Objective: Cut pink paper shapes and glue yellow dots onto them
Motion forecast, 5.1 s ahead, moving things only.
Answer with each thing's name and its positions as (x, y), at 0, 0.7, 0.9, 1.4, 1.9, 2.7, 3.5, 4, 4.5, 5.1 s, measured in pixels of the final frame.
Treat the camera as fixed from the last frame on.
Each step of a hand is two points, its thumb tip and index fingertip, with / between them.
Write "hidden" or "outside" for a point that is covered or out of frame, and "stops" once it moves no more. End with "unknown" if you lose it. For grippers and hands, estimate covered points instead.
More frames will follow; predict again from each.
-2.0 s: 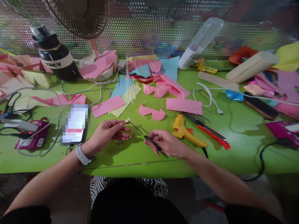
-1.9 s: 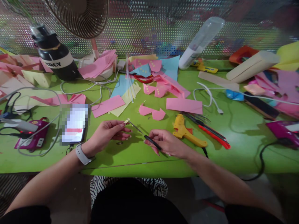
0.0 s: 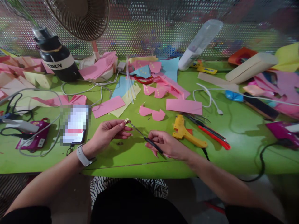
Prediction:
small yellow paper strip: (126, 121) (126, 121) (126, 121) (126, 122) (120, 114) (125, 121) (126, 122) (126, 122) (125, 123) (119, 116)
left hand: (126, 124)/(129, 124) (126, 124)/(129, 124) (126, 123)/(129, 125) (126, 123)/(130, 125) (118, 115)/(121, 115) (126, 125)/(130, 124) (126, 126)/(130, 127) (127, 126)/(130, 127) (127, 125)/(129, 127) (120, 117)/(124, 118)
right hand: (142, 149)/(150, 144) (142, 150)/(149, 145) (142, 150)/(150, 145) (142, 147)/(150, 144) (144, 141)/(153, 139) (144, 150)/(151, 143) (143, 151)/(151, 145) (142, 152)/(150, 145) (142, 149)/(150, 145) (145, 141)/(153, 140)

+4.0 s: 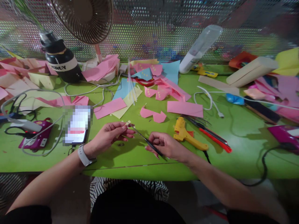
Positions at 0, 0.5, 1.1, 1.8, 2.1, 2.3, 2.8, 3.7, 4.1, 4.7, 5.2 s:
black-handled scissors: (147, 140) (146, 140) (150, 134) (152, 132) (147, 138) (146, 139) (146, 139) (146, 140) (146, 140) (154, 132) (164, 142)
small yellow paper strip: (128, 123) (127, 124) (121, 117) (119, 114) (123, 117) (125, 119) (125, 119) (127, 121) (127, 123) (127, 126) hidden
left hand: (128, 127)/(131, 128) (128, 126)/(131, 128) (122, 118)/(126, 119) (118, 114)/(122, 116) (122, 118)/(127, 119) (125, 121)/(130, 123) (125, 122)/(130, 123) (126, 124)/(132, 124) (127, 125)/(130, 127) (128, 126)/(127, 130) (130, 132)/(127, 132)
right hand: (144, 153)/(151, 146) (144, 150)/(151, 146) (146, 142)/(154, 141) (150, 140)/(155, 140) (144, 150)/(151, 144) (143, 152)/(151, 145) (145, 153)/(152, 145) (144, 152)/(152, 146) (142, 151)/(151, 146) (150, 139)/(155, 140) (153, 150)/(153, 141)

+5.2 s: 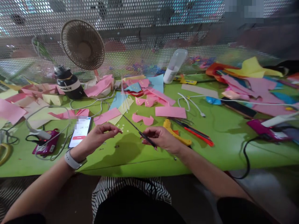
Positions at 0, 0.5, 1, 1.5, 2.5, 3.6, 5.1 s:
black-handled scissors: (141, 134) (153, 126) (169, 90) (167, 92) (162, 97) stops
pink glasses-shaped paper cutout: (143, 119) (143, 119) (143, 119) (143, 119) (137, 117) (131, 121) (134, 114)
left hand: (120, 131)/(119, 133) (104, 99)/(104, 100) (103, 100)/(103, 100) (112, 114)/(112, 114) (121, 117)/(124, 115) (127, 121)/(127, 123) (116, 119)/(117, 117)
right hand: (139, 145)/(141, 139) (150, 134)/(153, 130) (162, 91)/(170, 95) unknown

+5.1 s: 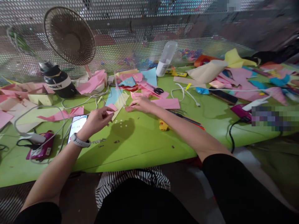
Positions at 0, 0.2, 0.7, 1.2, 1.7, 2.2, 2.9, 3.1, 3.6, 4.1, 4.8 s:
pink glasses-shaped paper cutout: (131, 108) (135, 107) (135, 107) (135, 107) (135, 107) (135, 107) (133, 100) (135, 101) (130, 108) stops
yellow hot glue gun: (164, 126) (164, 126) (164, 126) (162, 125) (161, 123) (159, 118) (155, 101) (154, 104) (143, 109) (143, 111) (143, 114)
left hand: (114, 115)/(114, 113) (113, 119)/(113, 115) (111, 120)/(112, 118) (115, 123)/(115, 121) (118, 133)/(119, 130) (118, 118)/(119, 115) (126, 106)/(127, 107) (126, 108)/(127, 108) (120, 113)/(121, 114) (121, 115)/(122, 116) (122, 116)/(123, 116)
right hand: (132, 106)/(129, 108) (135, 101)/(131, 100) (176, 131)/(172, 124) unknown

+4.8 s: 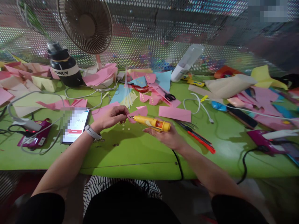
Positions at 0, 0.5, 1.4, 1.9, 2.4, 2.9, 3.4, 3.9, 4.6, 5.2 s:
pink glasses-shaped paper cutout: (137, 113) (137, 114) (136, 114) (136, 114) (135, 113) (127, 102) (123, 96) (115, 94) (99, 88) (108, 90)
yellow hot glue gun: (154, 123) (153, 123) (153, 125) (153, 125) (159, 121) (152, 121) stops
pink paper rectangle: (175, 113) (175, 113) (175, 113) (175, 113) (175, 113) (175, 113) (175, 113) (175, 113) (170, 111) (184, 73)
left hand: (127, 118)/(128, 118) (127, 118)/(128, 118) (127, 119)/(128, 120) (127, 119)/(128, 120) (125, 118)/(126, 118) (116, 108)/(117, 107) (110, 102)/(111, 101) (101, 102)/(102, 100) (89, 100)/(88, 98) (96, 102)/(97, 99)
right hand: (144, 130)/(146, 130) (144, 130)/(147, 130) (145, 132)/(152, 132) (144, 132)/(148, 131) (148, 127)/(155, 128) (149, 128)/(151, 118) (182, 112)/(181, 112) (185, 98)/(181, 98) (167, 115)/(161, 108) (180, 82)/(176, 77)

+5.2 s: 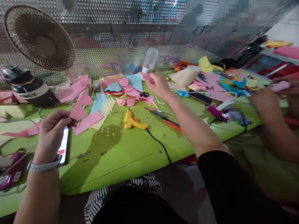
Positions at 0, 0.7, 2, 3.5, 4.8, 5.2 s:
pink glasses-shaped paper cutout: (80, 106) (89, 112) (101, 119) stops
pink paper rectangle: (147, 77) (143, 96) stops
dark metal tweezers: (160, 112) (161, 111) (132, 134) (131, 138) (128, 137) (128, 137)
left hand: (73, 120)/(73, 117) (82, 122)/(82, 120) (94, 128)/(95, 126) (96, 128)/(97, 127) stops
right hand: (147, 84)/(143, 80) (158, 110)/(159, 110) (121, 140)/(123, 140) (121, 140)/(120, 138) (120, 137)/(119, 135) (120, 138)/(119, 135)

